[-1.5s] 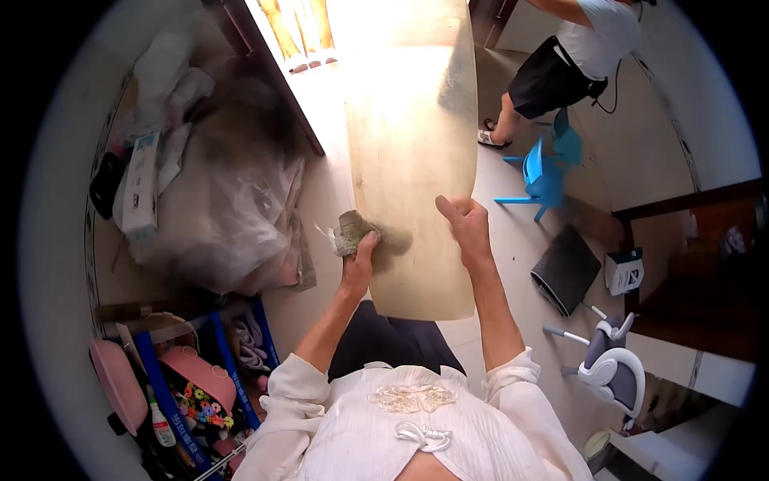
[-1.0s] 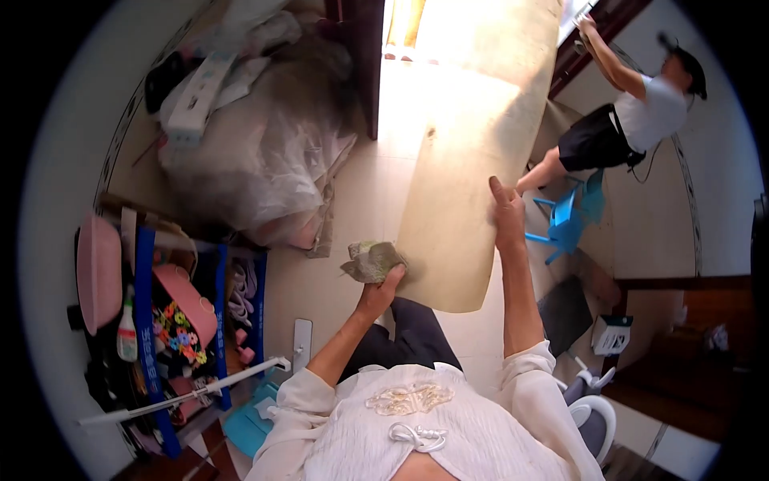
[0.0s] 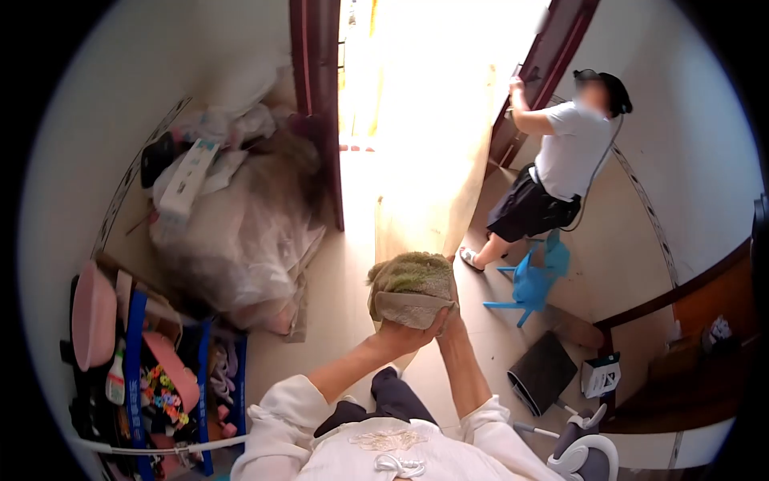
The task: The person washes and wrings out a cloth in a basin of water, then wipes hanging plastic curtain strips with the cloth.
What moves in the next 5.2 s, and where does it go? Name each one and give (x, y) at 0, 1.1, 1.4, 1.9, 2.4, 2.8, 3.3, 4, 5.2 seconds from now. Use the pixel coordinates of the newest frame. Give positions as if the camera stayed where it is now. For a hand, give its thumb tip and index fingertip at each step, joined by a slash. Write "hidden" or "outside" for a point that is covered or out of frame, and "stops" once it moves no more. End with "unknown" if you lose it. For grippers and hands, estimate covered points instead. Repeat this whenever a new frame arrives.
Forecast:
olive-green cloth: (412, 287) (452, 194) (411, 292) (443, 160) (405, 262) (409, 121) (388, 235) (431, 203) (450, 107)
yellowed translucent plastic curtain strip: (435, 162) (444, 209) (462, 176) (429, 208) (443, 172) (431, 164) (432, 163) (435, 128) (461, 128)
left hand: (441, 312)/(445, 293) (465, 234)/(472, 218) (380, 313)/(387, 309) (422, 134)/(445, 137) (402, 238)/(416, 247) (411, 105)/(421, 117) (402, 214)/(403, 222) (429, 204)/(438, 210) (473, 120)/(479, 112)
right hand: (451, 253)/(407, 255) (483, 259)/(460, 260) (488, 261)/(460, 264) (441, 259)/(436, 277) (449, 262)/(448, 279) (423, 258)/(424, 275) (435, 260)/(435, 276) (441, 166)/(444, 171) (440, 157)/(433, 154)

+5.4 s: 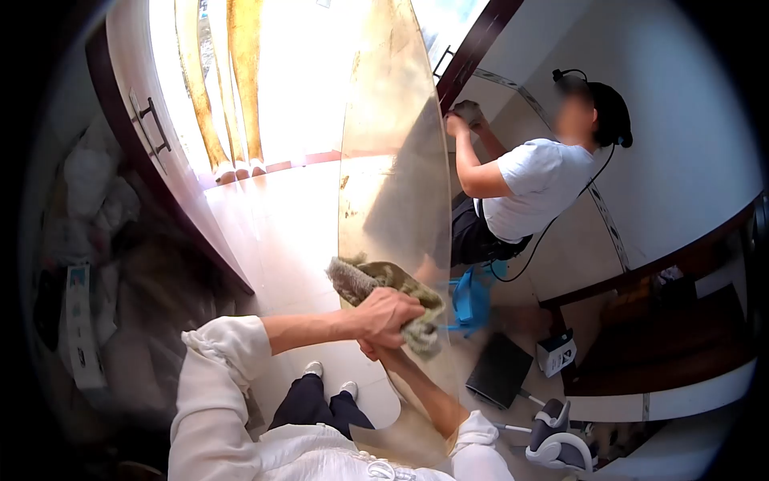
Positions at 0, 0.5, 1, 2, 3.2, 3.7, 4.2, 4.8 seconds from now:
olive-green cloth: (387, 289) (393, 175) (402, 280) (388, 274) (352, 367) (332, 398) (350, 364) (440, 235)
yellowed translucent plastic curtain strip: (394, 204) (416, 245) (386, 226) (358, 213) (349, 295) (306, 281) (294, 244) (291, 202)
left hand: (400, 330)/(409, 319) (399, 192)/(391, 174) (430, 286)/(428, 278) (389, 249)/(396, 257) (349, 373)/(354, 350) (305, 416)/(330, 381) (282, 406)/(293, 402) (274, 374)/(285, 377)
right hand: (361, 326)/(367, 340) (382, 309)/(357, 303) (423, 347)/(399, 338) (429, 339)/(413, 342) (405, 379)/(400, 394) (351, 361)/(329, 360) (385, 352)/(371, 343) (467, 253)/(437, 233)

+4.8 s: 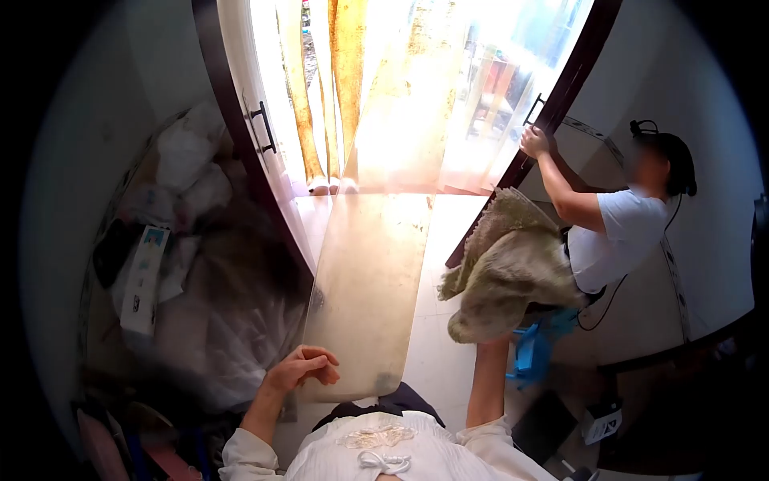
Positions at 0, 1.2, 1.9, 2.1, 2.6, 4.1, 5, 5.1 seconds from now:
olive-green cloth: (505, 267) (418, 224) (364, 405) (399, 318) (413, 276) (362, 267) (370, 420) (380, 431)
yellowed translucent plastic curtain strip: (379, 216) (360, 233) (348, 269) (355, 256) (377, 250) (350, 303) (356, 329) (367, 343)
left hand: (325, 359)/(335, 365) (329, 389)/(336, 396) (308, 380)/(313, 386) (320, 391)/(326, 398) (346, 391)/(352, 398) (323, 390)/(331, 397) (320, 439)/(328, 440) (332, 444)/(340, 446)
right hand: (526, 288)/(502, 266) (415, 189)/(408, 185) (363, 404)/(359, 395) (416, 304)/(401, 288) (419, 265)/(416, 264) (385, 282)/(385, 266) (364, 421)/(365, 409) (374, 433)/(374, 422)

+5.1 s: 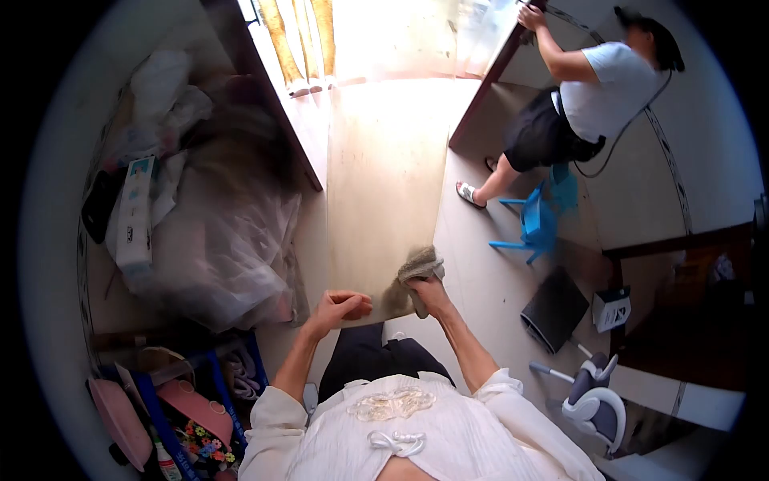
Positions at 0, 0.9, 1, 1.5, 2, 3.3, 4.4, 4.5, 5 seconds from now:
olive-green cloth: (411, 279) (504, 360) (512, 324) (401, 183) (440, 303) (430, 251) (473, 390) (498, 373) (478, 206)
yellowed translucent plastic curtain strip: (387, 162) (435, 229) (424, 213) (399, 226) (393, 251) (393, 255) (457, 275) (452, 268) (450, 150)
left hand: (360, 298)/(369, 301) (413, 286)/(411, 305) (402, 292)/(400, 310) (369, 318)/(370, 336) (357, 332)/(360, 352) (372, 329)/(371, 349) (423, 325)/(421, 344) (420, 320)/(419, 340) (420, 351)/(411, 371)
right hand: (405, 282)/(402, 270) (526, 353)/(506, 340) (533, 315)/(509, 299) (456, 172)/(447, 170) (436, 294)/(432, 290) (451, 258)/(439, 259) (498, 384)/(485, 373) (512, 366)/(496, 356) (503, 190)/(490, 180)

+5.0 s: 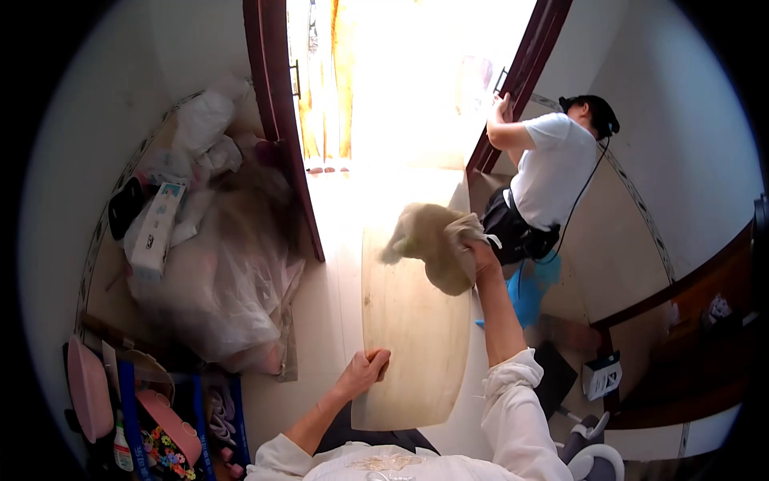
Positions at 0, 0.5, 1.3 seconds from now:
olive-green cloth: (437, 243) (417, 298) (439, 407)
yellowed translucent plastic curtain strip: (415, 198) (399, 211) (418, 292)
left hand: (388, 352)/(380, 372) (373, 340)/(369, 360) (386, 352)/(388, 366)
right hand: (455, 230)/(446, 225) (422, 284)/(422, 277) (427, 402)/(427, 391)

